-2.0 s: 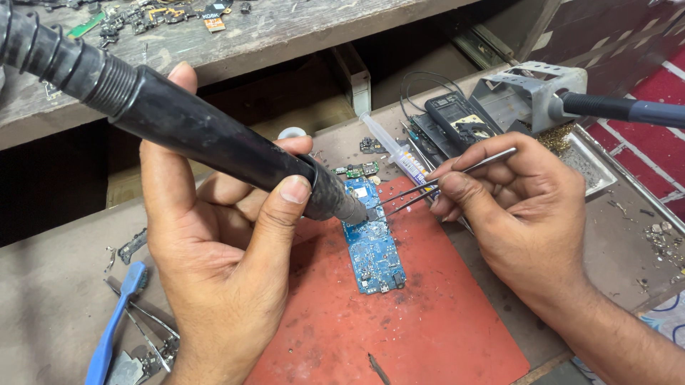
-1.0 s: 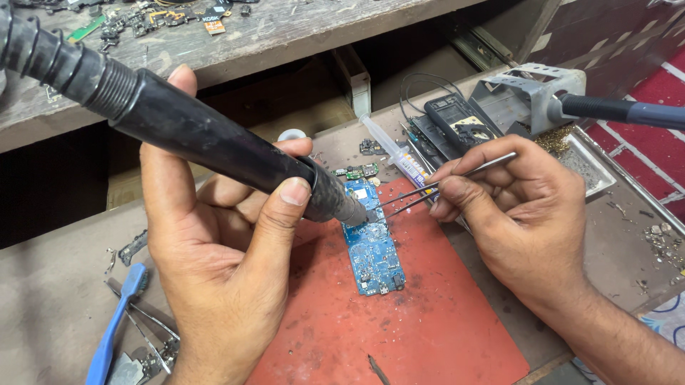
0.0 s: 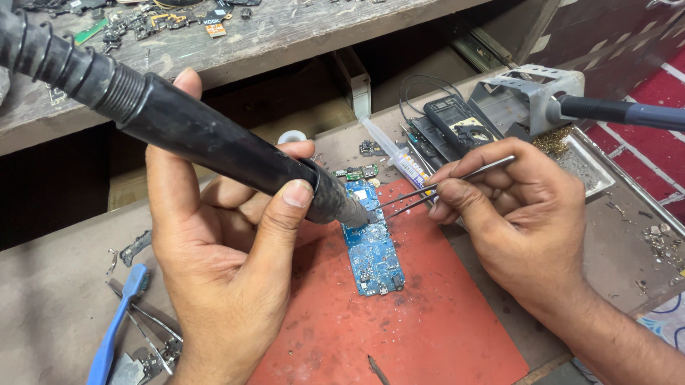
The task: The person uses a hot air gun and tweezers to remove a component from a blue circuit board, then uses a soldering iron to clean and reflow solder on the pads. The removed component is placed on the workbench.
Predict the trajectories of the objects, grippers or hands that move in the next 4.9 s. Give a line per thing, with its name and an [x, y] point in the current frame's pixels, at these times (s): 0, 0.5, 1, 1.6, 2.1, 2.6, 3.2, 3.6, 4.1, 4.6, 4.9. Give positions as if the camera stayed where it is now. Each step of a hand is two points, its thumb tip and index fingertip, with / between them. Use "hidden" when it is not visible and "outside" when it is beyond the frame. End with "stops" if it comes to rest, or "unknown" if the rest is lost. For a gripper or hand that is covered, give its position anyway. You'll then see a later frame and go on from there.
black hot air gun: [218, 143] [219, 143] [218, 142] [217, 142] [219, 144] [220, 144] [213, 143] [212, 144] [215, 144] [204, 140] [194, 130]
left hand: [297, 184]/[178, 89] [297, 184]/[176, 90] [296, 185]/[176, 89] [296, 183]/[177, 90] [298, 182]/[178, 89] [298, 186]/[179, 93] [296, 183]/[172, 96] [295, 182]/[171, 94] [297, 184]/[173, 90] [287, 181]/[161, 88] [279, 178]/[153, 74]
right hand: [451, 181]/[457, 171] [452, 180]/[458, 171] [452, 182]/[458, 172] [451, 181]/[457, 172] [452, 181]/[457, 172] [451, 182]/[458, 173] [452, 182]/[458, 172] [452, 181]/[458, 172] [452, 182]/[458, 173] [450, 181]/[458, 168] [457, 178]/[464, 158]

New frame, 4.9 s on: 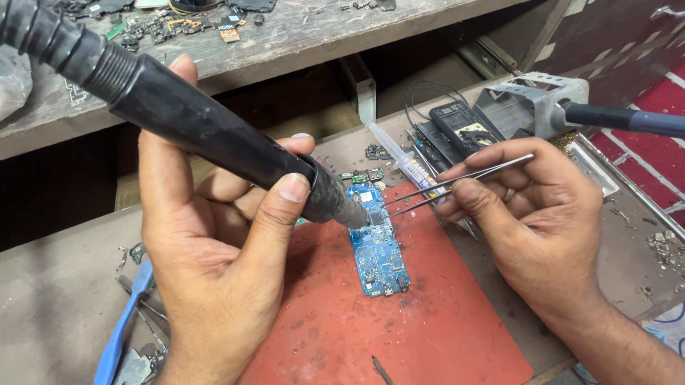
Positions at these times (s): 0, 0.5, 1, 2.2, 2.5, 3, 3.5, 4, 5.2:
black hot air gun: [212, 133] [205, 127] [180, 120] [170, 122] [163, 120] [160, 118] [150, 116] [150, 116] [156, 118]
metal tweezers: [458, 182] [460, 185] [466, 184] [447, 199] [440, 194] [431, 164] [426, 150] [432, 177] [419, 190]
left hand: [293, 180]/[175, 78] [288, 179]/[171, 69] [268, 170]/[144, 66] [259, 166]/[133, 60] [253, 164]/[127, 62] [250, 165]/[124, 63] [245, 159]/[107, 53] [244, 162]/[108, 57] [248, 165]/[119, 61]
right hand: [467, 182]/[473, 163] [468, 183]/[474, 168] [466, 188]/[471, 169] [450, 185]/[453, 184] [442, 181]/[446, 169] [429, 150]/[436, 135] [424, 143]/[428, 125] [434, 181]/[432, 160] [424, 193]/[418, 177]

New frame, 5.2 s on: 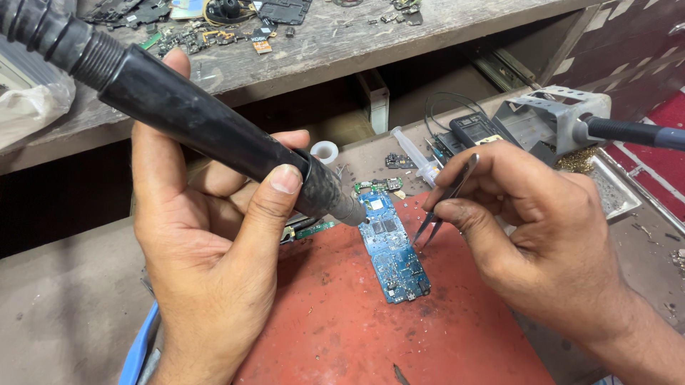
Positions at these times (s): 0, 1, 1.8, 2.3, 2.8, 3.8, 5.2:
black hot air gun: [203, 126] [201, 129] [183, 123] stops
metal tweezers: [446, 200] [427, 202] [439, 171] [425, 184] [421, 179] [411, 187] [425, 226]
left hand: [286, 172]/[171, 72] [284, 173]/[167, 75] [275, 163]/[147, 67] [274, 163]/[146, 65] [276, 165]/[152, 64] [273, 164]/[145, 66] [272, 164]/[147, 67]
right hand: [451, 202]/[446, 187] [446, 207]/[420, 205] [450, 184]/[431, 172] [424, 187]/[422, 170] [416, 180]/[420, 168] [404, 192]/[408, 192] [409, 292]/[445, 243]

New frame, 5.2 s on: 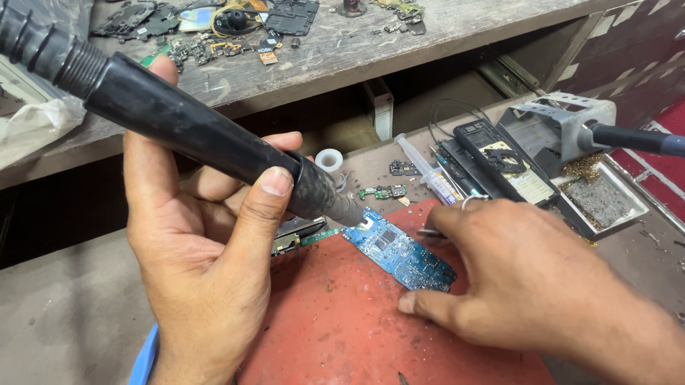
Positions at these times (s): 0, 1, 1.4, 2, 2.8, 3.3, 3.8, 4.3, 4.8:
black hot air gun: [194, 130] [201, 135] [207, 136] [229, 143] [275, 159] [274, 161] [270, 161] [272, 156] [272, 155]
metal tweezers: [430, 232] [437, 213] [439, 222] [432, 208] [512, 187] [496, 205] [493, 205] [499, 205] [500, 202]
blue circuit board: [399, 252] [379, 259] [377, 260] [364, 248] [374, 254] stops
left hand: [277, 172]/[156, 77] [285, 178]/[168, 80] [288, 179]/[170, 80] [304, 184]/[195, 92] [342, 206]/[246, 110] [340, 209]/[244, 111] [341, 207]/[239, 111] [342, 204]/[241, 110] [339, 208]/[244, 121]
right hand: [414, 298]/[450, 249] [442, 275]/[421, 213] [433, 270]/[422, 225] [425, 251]/[414, 203] [536, 174]/[511, 172] [482, 225]/[490, 194] [490, 220]/[493, 184] [492, 221]/[502, 167] [496, 217]/[505, 163]

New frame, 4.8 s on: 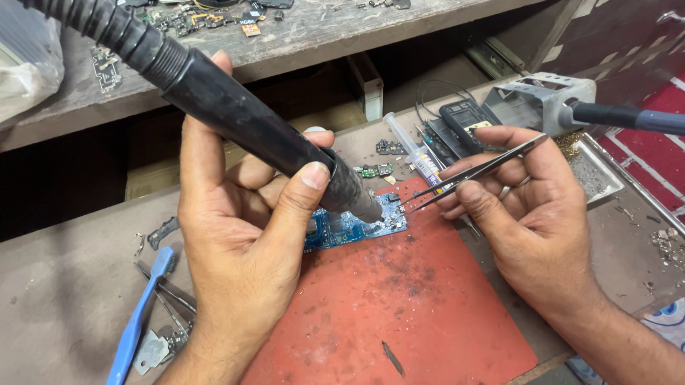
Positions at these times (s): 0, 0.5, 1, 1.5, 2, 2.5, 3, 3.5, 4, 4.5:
right hand: [470, 187]/[480, 135] [471, 185]/[485, 135] [468, 189]/[483, 138] [467, 189]/[483, 134] [466, 192]/[481, 135] [466, 194]/[480, 137] [466, 195]/[473, 159] stops

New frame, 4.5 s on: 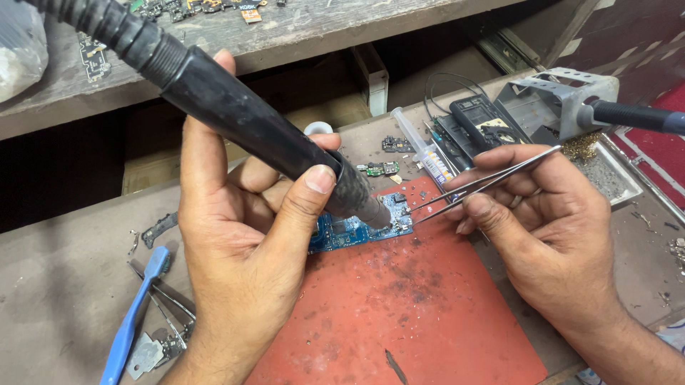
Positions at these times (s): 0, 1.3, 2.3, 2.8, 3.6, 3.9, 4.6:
black hot air gun: [247, 119] [250, 119] [254, 118] [258, 118] [261, 120] [261, 120] [246, 110]
left hand: [318, 175]/[214, 80] [324, 173]/[216, 76] [327, 175]/[219, 71] [332, 177]/[224, 71] [331, 176]/[225, 72] [331, 175]/[224, 70] [322, 168]/[215, 70]
right hand: [481, 198]/[484, 160] [481, 195]/[488, 146] [484, 196]/[491, 141] [483, 196]/[488, 140] [480, 198]/[490, 147] [481, 198]/[497, 143] [481, 198]/[490, 156]

